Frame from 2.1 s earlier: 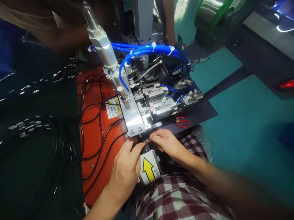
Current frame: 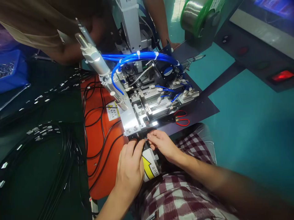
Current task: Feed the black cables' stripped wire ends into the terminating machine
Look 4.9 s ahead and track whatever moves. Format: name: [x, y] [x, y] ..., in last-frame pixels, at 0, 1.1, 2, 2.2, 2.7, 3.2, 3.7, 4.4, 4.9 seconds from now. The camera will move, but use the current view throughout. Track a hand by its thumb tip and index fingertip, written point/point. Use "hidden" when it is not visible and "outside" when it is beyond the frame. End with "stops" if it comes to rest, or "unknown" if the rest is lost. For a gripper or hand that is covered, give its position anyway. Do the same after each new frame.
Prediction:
black cable with stripped wire ends: [130, 148] [129, 147] [130, 142] [129, 142] [119, 151] [112, 160] [81, 184] stops
left hand: [138, 152]/[145, 140] [139, 160]/[137, 143] [138, 160]/[136, 142] [138, 160]/[136, 142] [137, 167]/[128, 149] [130, 166]/[129, 150] [121, 151]/[123, 138] outside outside
right hand: [146, 133]/[149, 141] [151, 130]/[149, 140] [147, 137]/[148, 140] [146, 135]/[148, 140] [144, 135]/[148, 141] [146, 135]/[148, 141] [176, 136]/[172, 140] [171, 175]/[170, 176] outside/[93, 217]

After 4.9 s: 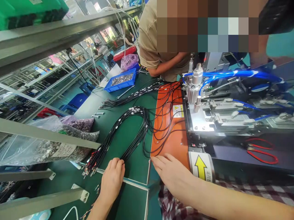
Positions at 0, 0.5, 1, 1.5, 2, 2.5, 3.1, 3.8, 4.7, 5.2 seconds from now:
black cable with stripped wire ends: [122, 159] [151, 150] [158, 146] [166, 133] [174, 156] [165, 139] [175, 156] [173, 154] [170, 158] [167, 154]
left hand: [123, 164]/[124, 165] [151, 160]/[156, 156] [153, 150]/[151, 141] [157, 129]/[157, 130] [175, 160]/[180, 154] [128, 143]/[130, 137] [216, 159]/[216, 147] [219, 153]/[214, 145] [211, 151]/[209, 157] [210, 148]/[209, 153]
right hand: [162, 182]/[153, 166] [153, 165]/[150, 154] [168, 170]/[169, 175] [210, 177]/[203, 176] [213, 163]/[214, 163] [237, 163]/[235, 166] [225, 154]/[220, 153] [225, 146]/[220, 152] [215, 156]/[216, 165] [213, 154]/[213, 157]

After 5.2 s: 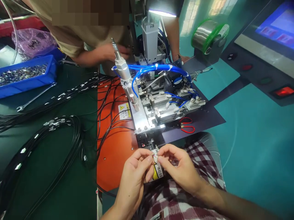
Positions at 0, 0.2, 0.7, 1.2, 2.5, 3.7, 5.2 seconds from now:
black cable with stripped wire ends: [105, 191] [106, 189] [107, 189] [108, 188] [108, 194] [109, 195] [105, 190]
left hand: [153, 154]/[154, 158] [153, 154]/[154, 156] [154, 157]/[154, 157] [154, 154]/[149, 149] [161, 160]/[159, 162] [166, 170]/[166, 174] [154, 153]/[152, 160]
right hand: [158, 157]/[158, 159] [159, 157]/[160, 159] [158, 154]/[159, 159] [160, 154]/[161, 158] [160, 155]/[162, 159] [164, 170]/[166, 170] [159, 158]/[159, 160]

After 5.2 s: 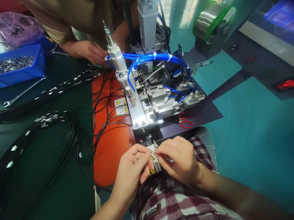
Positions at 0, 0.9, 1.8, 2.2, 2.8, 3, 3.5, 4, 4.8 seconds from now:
left hand: [152, 149]/[150, 156] [152, 151]/[151, 155] [153, 151]/[151, 155] [152, 152]/[152, 156] [156, 155]/[154, 160] [159, 157]/[156, 163] [160, 158]/[157, 162] [161, 159]/[157, 163] [160, 156]/[156, 161]
right hand: [157, 154]/[156, 156] [158, 154]/[158, 159] [157, 148]/[158, 151] [159, 157]/[159, 162] [157, 150]/[160, 154] [157, 152]/[161, 156] [156, 153]/[160, 156] [157, 154]/[160, 157] [160, 152]/[161, 156]

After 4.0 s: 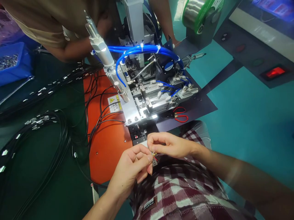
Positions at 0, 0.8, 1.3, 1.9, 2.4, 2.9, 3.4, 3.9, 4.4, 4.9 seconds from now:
black cable with stripped wire ends: [97, 185] [98, 187] [100, 184] [98, 184] [97, 186] [98, 185] [99, 184] [100, 180] [107, 161] [106, 162]
left hand: [155, 153]/[151, 157] [153, 151]/[150, 156] [153, 150]/[150, 155] [150, 147]/[147, 153] [150, 148]/[148, 153] [150, 148]/[148, 154] [149, 146]/[147, 153] [146, 141]/[145, 140] [137, 139]/[143, 133] [136, 144]/[142, 133]
right hand: [149, 148]/[154, 151] [153, 146]/[154, 151] [151, 147]/[153, 151] [150, 148]/[151, 150] [149, 147]/[152, 150] [149, 147]/[151, 149] [149, 145]/[151, 150] [150, 133]/[153, 137] [144, 127]/[150, 133] [143, 128]/[149, 134]

